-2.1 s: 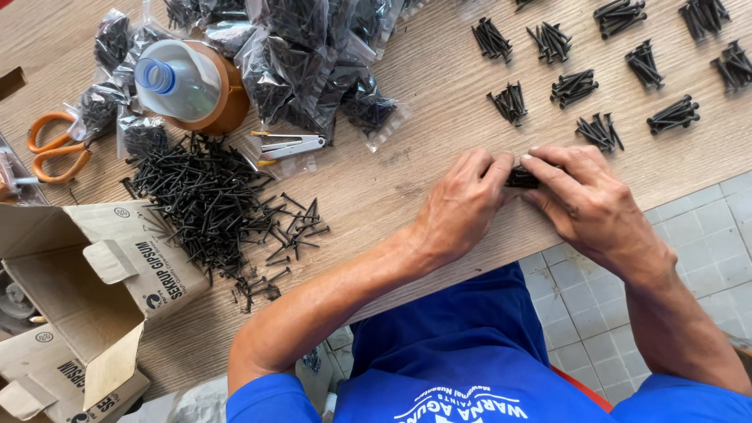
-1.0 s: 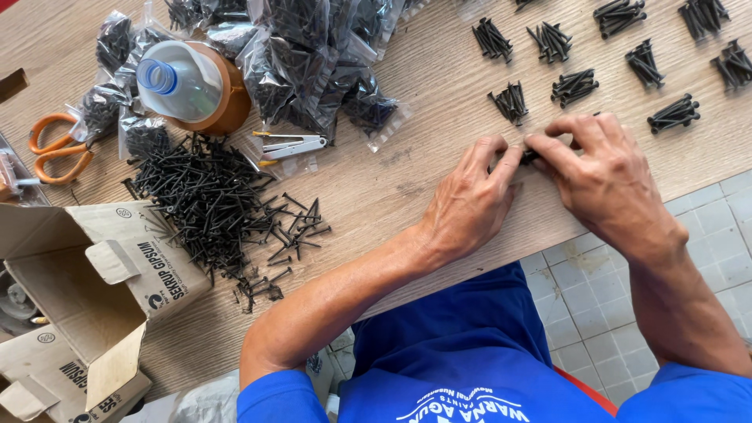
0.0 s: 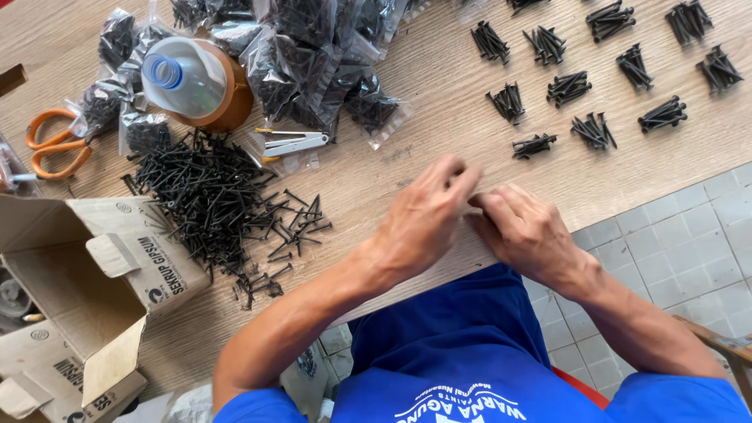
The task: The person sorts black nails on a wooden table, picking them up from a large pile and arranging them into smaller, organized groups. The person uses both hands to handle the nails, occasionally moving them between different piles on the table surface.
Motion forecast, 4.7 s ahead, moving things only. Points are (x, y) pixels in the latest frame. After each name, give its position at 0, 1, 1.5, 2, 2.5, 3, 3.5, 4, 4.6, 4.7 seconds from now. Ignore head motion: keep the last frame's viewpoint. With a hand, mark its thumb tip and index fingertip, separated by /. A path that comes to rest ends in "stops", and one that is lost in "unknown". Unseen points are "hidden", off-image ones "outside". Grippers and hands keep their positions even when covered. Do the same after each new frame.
small bunch of black nails: hidden (351, 202) (379, 182) (385, 189) (387, 186) (383, 188) (388, 189) (382, 185) stops
left hand: (452, 200)/(477, 168) (313, 214)/(314, 198) (373, 210)/(363, 182) (369, 205)/(358, 202) (376, 204)/(368, 203) (372, 201)/(365, 197) (375, 207)/(371, 188) (372, 206)/(372, 189) (369, 202)/(375, 200) (367, 201)/(375, 197)
right hand: (471, 215)/(473, 203) (353, 196)/(357, 198) (386, 198)/(368, 171) (389, 196)/(384, 178) (391, 198)/(382, 173) (394, 197)/(377, 180) (393, 195)/(369, 175) (397, 198)/(368, 176) (394, 179)/(373, 168) (395, 177)/(373, 164)

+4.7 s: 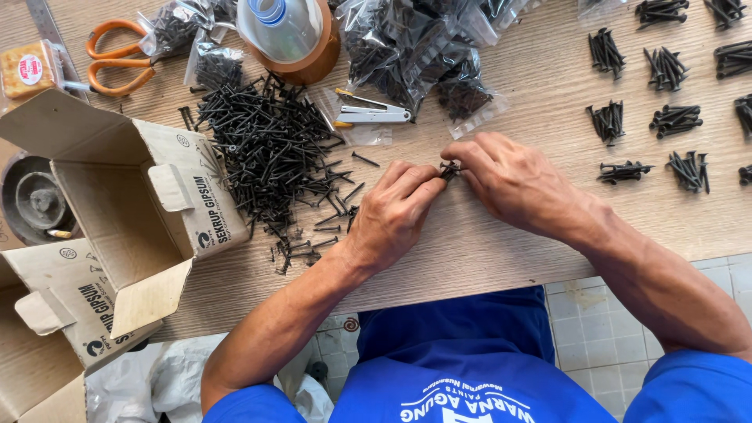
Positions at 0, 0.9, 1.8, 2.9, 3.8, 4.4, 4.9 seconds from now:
small bunch of black nails: (450, 170) (436, 179) (457, 159) stops
left hand: (435, 189)/(445, 185) (427, 189)/(414, 126) (325, 213)/(319, 206) (382, 221)/(373, 220) (387, 209)/(381, 207) (393, 190)/(390, 193) (395, 186)/(393, 183)
right hand: (465, 169)/(447, 151) (448, 175)/(456, 177) (375, 224)/(362, 200) (427, 219)/(435, 214) (416, 204)/(432, 201) (403, 177)/(408, 187) (395, 192)/(393, 189)

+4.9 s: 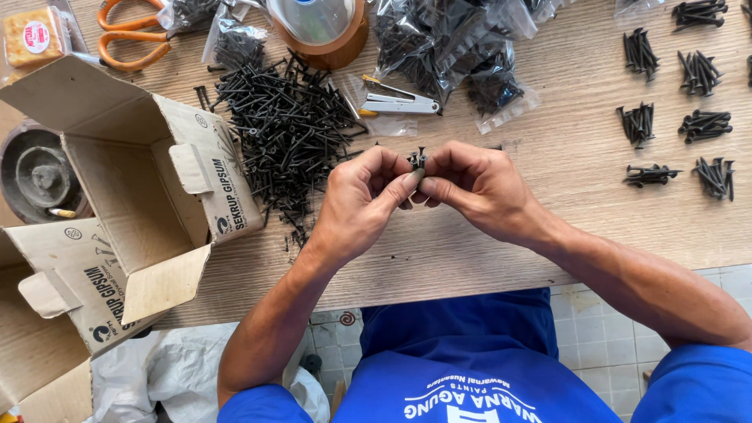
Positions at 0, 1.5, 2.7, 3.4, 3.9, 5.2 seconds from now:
small bunch of black nails: (483, 153) (483, 153) (483, 179) (495, 185) (576, 45) (583, 45)
left hand: (420, 178)/(417, 175) (468, 204)/(458, 163) (474, 197)/(468, 157) (471, 195)/(470, 178) (470, 195)/(465, 177) (341, 132)/(329, 107)
right hand: (418, 185)/(415, 181) (505, 194)/(489, 186) (482, 186)/(481, 170) (501, 182)/(498, 175) (575, 54)/(574, 33) (440, 185)/(431, 159)

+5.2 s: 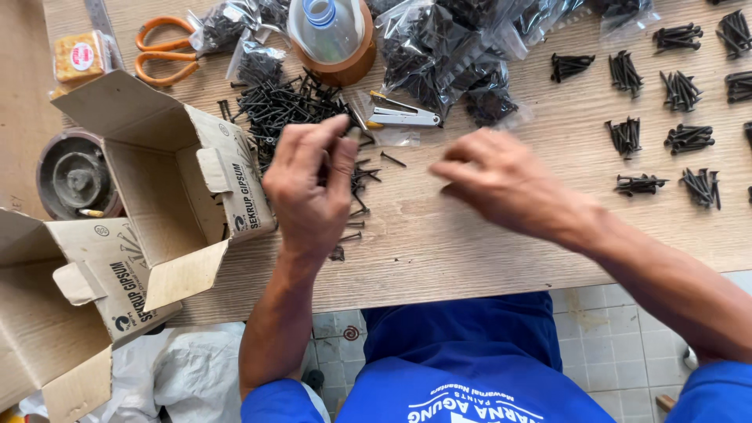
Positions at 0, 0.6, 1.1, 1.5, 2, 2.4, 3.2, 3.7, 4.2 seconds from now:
small bunch of black nails: hidden hidden (432, 183) (454, 173) (465, 181) (457, 171) (453, 179) (457, 192) hidden
left hand: (352, 140)/(342, 119) (379, 151)/(378, 138) (406, 180)/(414, 175) (400, 182)/(401, 185) (429, 200)/(440, 191) (437, 198)/(456, 191) (434, 203)/(456, 150) (442, 212)/(456, 163) (463, 244)/(462, 242)
right hand: (441, 194)/(433, 169) (411, 170)/(415, 172) (445, 186)/(454, 178) (457, 164)/(470, 160) (468, 196)/(488, 183) (468, 181)/(476, 173) (460, 182)/(464, 168) (467, 194)/(466, 189) (382, 187)/(378, 170)

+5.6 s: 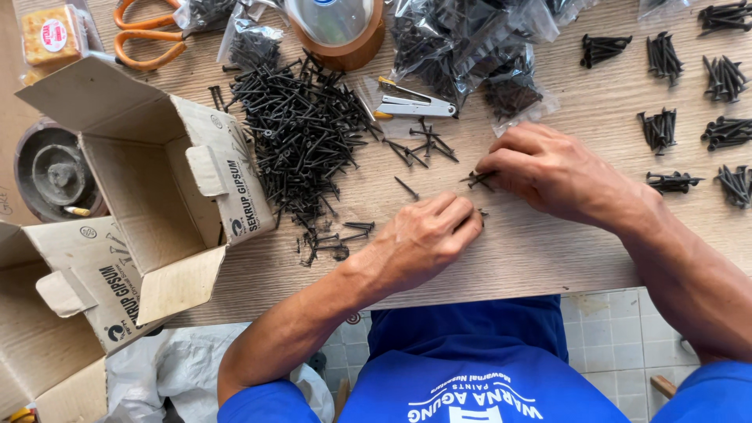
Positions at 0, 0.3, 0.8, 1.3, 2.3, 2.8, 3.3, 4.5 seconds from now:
small bunch of black nails: (481, 179) (482, 180) (486, 161) (452, 144) (494, 151) (484, 154) (453, 175) (589, 107)
left hand: (460, 224)/(470, 221) (454, 219)/(466, 211) (462, 221)/(460, 222) (461, 222)/(461, 223) (455, 221)/(458, 221) (452, 222)/(461, 218) (459, 219)/(464, 218) (467, 216)/(482, 181)
right hand: (492, 176)/(483, 169) (480, 203)/(479, 166) (473, 163)/(483, 155) (451, 142)/(461, 142) (493, 158)/(501, 146) (501, 152)/(489, 152) (458, 174)/(461, 179) (592, 111)/(596, 109)

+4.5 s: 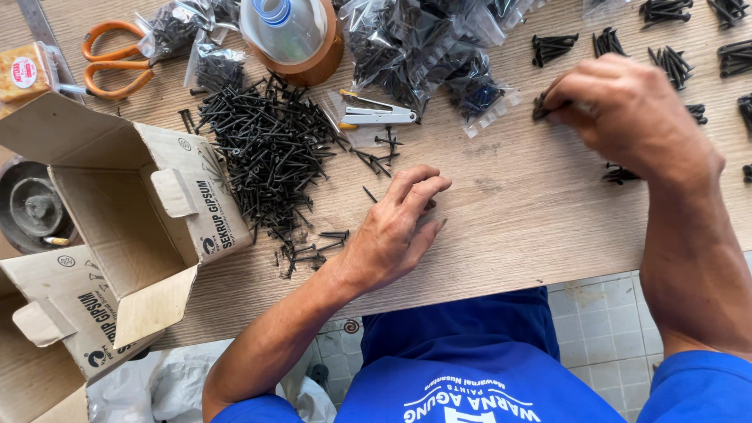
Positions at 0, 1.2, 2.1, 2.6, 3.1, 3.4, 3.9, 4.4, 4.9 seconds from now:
small bunch of black nails: (378, 153) (374, 164) (432, 176) (428, 171) (429, 164) (434, 164) (434, 164) (437, 169) (440, 170)
left hand: (437, 218)/(447, 184) (348, 169)/(358, 162) (394, 193)/(402, 188) (406, 205)/(420, 190) (409, 207)/(424, 184) (411, 209)/(420, 181) (413, 211)/(423, 179) (415, 216)/(423, 185) (402, 199)/(406, 187)
right hand: (550, 109)/(552, 107) (383, 165)/(380, 139) (448, 179)/(436, 156) (435, 179)/(429, 158) (440, 170)/(436, 160) (446, 175)/(435, 158) (447, 174)/(449, 159) (445, 177)/(438, 153) (427, 198)/(439, 161)

